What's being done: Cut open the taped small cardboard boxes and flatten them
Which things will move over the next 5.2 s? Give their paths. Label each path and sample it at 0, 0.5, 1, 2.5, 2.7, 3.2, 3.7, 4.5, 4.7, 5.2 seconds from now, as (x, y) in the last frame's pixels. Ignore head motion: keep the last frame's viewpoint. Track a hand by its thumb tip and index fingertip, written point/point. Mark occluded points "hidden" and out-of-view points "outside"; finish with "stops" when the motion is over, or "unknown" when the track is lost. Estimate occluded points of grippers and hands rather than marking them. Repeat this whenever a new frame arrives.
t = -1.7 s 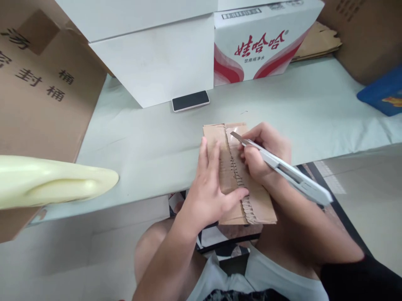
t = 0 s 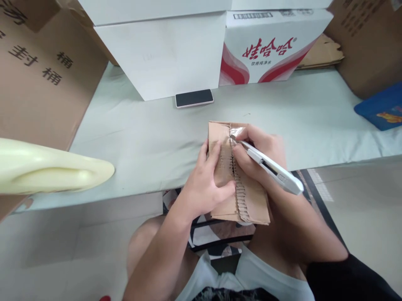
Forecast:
left hand: (232, 182)/(222, 138) (233, 183)/(221, 140) (232, 183)/(218, 140) (235, 178)/(234, 146) (235, 177)/(234, 145) (232, 176)/(231, 148) (232, 179)/(232, 148) (230, 174)/(231, 146) (230, 174)/(233, 147) (233, 175)/(240, 152)
right hand: (238, 147)/(239, 147) (237, 148)/(240, 149) (244, 150)/(245, 152) (244, 133)/(239, 137) (245, 136)/(240, 141) (244, 140)/(240, 144) (247, 145)/(243, 151) (260, 150)/(255, 157) (263, 146)/(259, 145) (251, 151)/(251, 149)

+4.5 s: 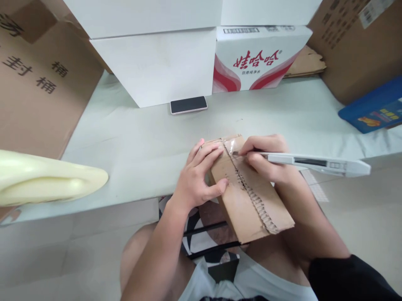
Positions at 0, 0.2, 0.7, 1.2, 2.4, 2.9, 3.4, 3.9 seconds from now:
left hand: (223, 179)/(223, 151) (224, 179)/(226, 153) (226, 179)/(232, 157) (226, 180)/(230, 155) (208, 177)/(220, 155) (219, 179)/(229, 156) (219, 179)/(229, 156) (216, 174)/(224, 152)
right hand: (250, 155)/(245, 163) (252, 152)/(248, 151) (242, 157)/(241, 154) (244, 159)/(247, 160) (256, 131)/(250, 139) (246, 131)/(246, 133) (264, 125)/(262, 119) (275, 113)/(275, 117)

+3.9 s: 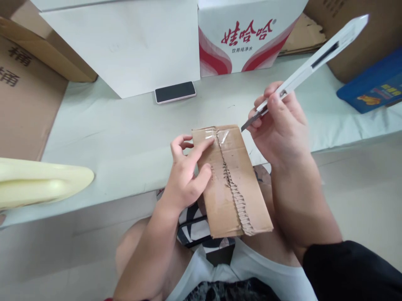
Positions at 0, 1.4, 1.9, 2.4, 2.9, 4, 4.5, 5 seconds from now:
left hand: (204, 165)/(211, 142) (205, 174)/(208, 151) (202, 173)/(198, 145) (196, 173)/(200, 151) (195, 170)/(189, 152) (201, 177)/(189, 160) stops
right hand: (262, 92)/(263, 98) (236, 124)/(233, 121) (227, 109)/(227, 121) (206, 120)/(210, 130) (205, 130)/(207, 135) (200, 140)/(206, 145) (202, 144)/(209, 147) (203, 149)/(211, 149)

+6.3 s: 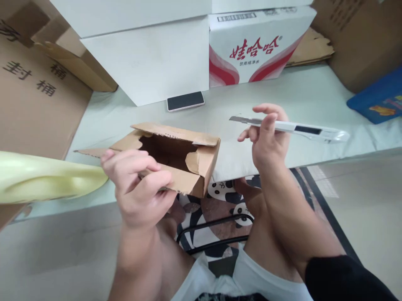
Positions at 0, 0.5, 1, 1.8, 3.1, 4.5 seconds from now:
left hand: (165, 171)/(171, 184) (180, 189)/(185, 200) (173, 177)/(176, 186) (176, 171)/(174, 182) (177, 172)/(178, 177) (172, 154)/(163, 152)
right hand: (270, 115)/(252, 113) (216, 177)/(231, 172) (246, 121)/(258, 116) (245, 135)/(259, 131) (247, 129)/(262, 132) (214, 147)/(236, 136)

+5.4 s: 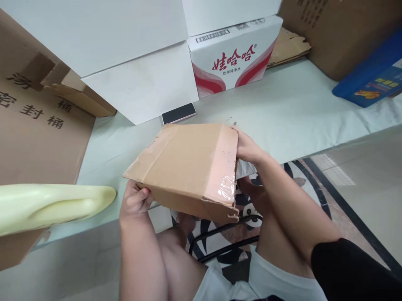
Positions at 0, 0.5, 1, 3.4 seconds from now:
left hand: (150, 187)/(149, 172) (135, 186)/(149, 183) (174, 179)/(167, 166) (145, 163)/(153, 162)
right hand: (218, 155)/(222, 135) (233, 132)/(238, 139) unknown

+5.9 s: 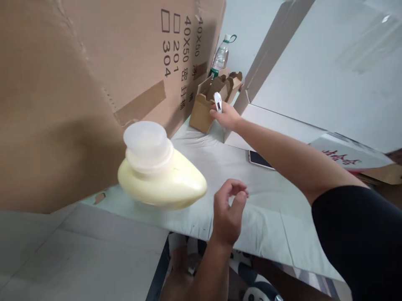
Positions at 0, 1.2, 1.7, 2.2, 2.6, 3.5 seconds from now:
left hand: (244, 192)/(246, 193) (281, 179)/(272, 173) (284, 194)/(289, 187) (255, 181)/(246, 172) (292, 208)/(279, 214) (337, 247)/(345, 232)
right hand: (209, 111)/(209, 110) (348, 263)/(340, 231) (392, 283)/(372, 274) (379, 271)/(350, 253) outside outside/(394, 237)

